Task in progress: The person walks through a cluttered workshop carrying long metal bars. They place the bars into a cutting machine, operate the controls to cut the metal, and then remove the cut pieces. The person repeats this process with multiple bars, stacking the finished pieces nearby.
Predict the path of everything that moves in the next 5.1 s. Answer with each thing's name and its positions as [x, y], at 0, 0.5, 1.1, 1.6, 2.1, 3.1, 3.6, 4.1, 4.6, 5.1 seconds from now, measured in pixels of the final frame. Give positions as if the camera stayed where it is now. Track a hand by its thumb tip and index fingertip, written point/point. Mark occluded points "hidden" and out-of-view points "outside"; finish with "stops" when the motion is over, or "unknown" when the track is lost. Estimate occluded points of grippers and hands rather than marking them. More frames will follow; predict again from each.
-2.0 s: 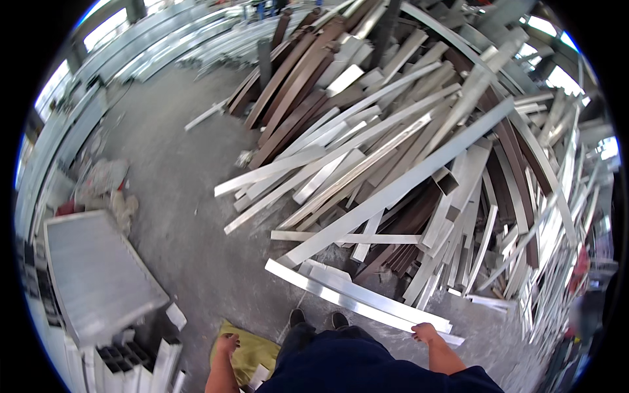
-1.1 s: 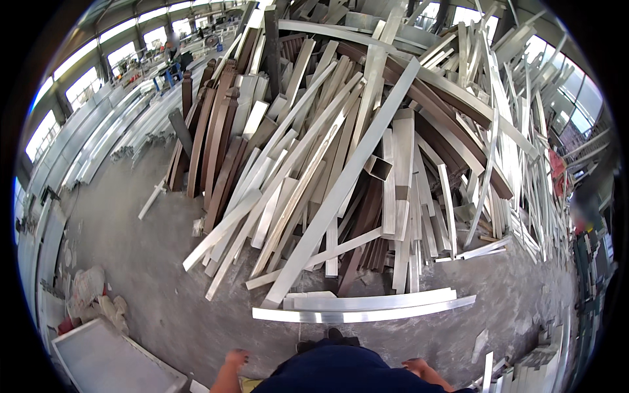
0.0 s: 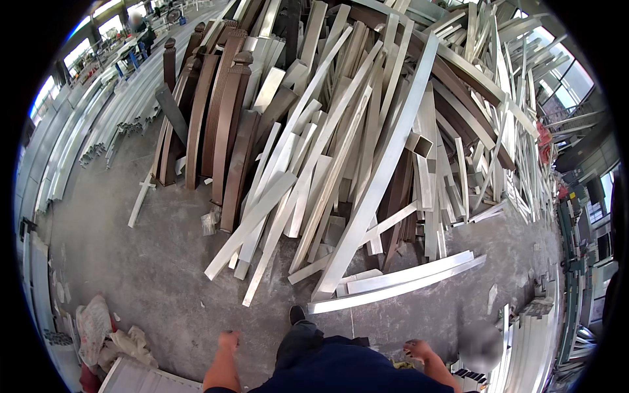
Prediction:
left hand: [237, 332]/[237, 336] [243, 304]/[238, 303] [167, 334]/[161, 334] [153, 278]/[154, 277] [136, 279]/[136, 281] [133, 284]/[134, 281] [124, 310]/[124, 312] [119, 264]/[122, 261] [97, 272]/[99, 275] [86, 221]/[88, 223]
right hand: [405, 346]/[404, 345] [367, 389]/[364, 389] outside [247, 378]/[250, 377] [219, 372]/[223, 373] [240, 359]/[242, 361] [239, 342]/[242, 341] [226, 335]/[229, 338] [151, 260]/[158, 265] [147, 197]/[152, 202]

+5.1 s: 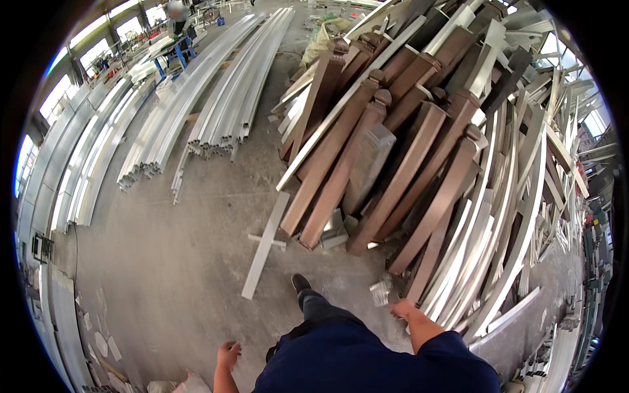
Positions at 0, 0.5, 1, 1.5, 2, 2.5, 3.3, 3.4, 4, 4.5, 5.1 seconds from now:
left hand: [239, 346]/[237, 344] [213, 312]/[214, 316] [161, 220]/[162, 225] [164, 194]/[164, 201] [167, 160]/[167, 166] [193, 126]/[192, 131] [226, 79]/[224, 83] [226, 81]/[225, 85] [247, 40]/[246, 42] [255, 37]/[254, 39] [267, 30]/[266, 32]
right hand: [388, 307]/[390, 309] [319, 207]/[322, 212] [289, 206]/[295, 211] [256, 153]/[260, 159] [264, 112]/[265, 117] [283, 111]/[283, 115] [294, 62]/[297, 67] [292, 56]/[294, 60] [301, 45]/[301, 48] [303, 41]/[303, 43] [310, 27]/[312, 29]

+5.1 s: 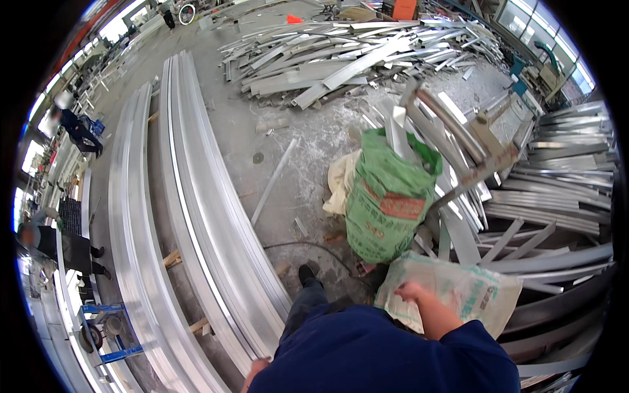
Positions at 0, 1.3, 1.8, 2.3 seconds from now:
left hand: [273, 360]/[271, 358] [253, 98]/[251, 103] [308, 48]/[306, 52] [327, 42]/[323, 44]
right hand: [396, 293]/[399, 291] [362, 97]/[367, 103] [370, 93]/[369, 99] [404, 72]/[403, 75]

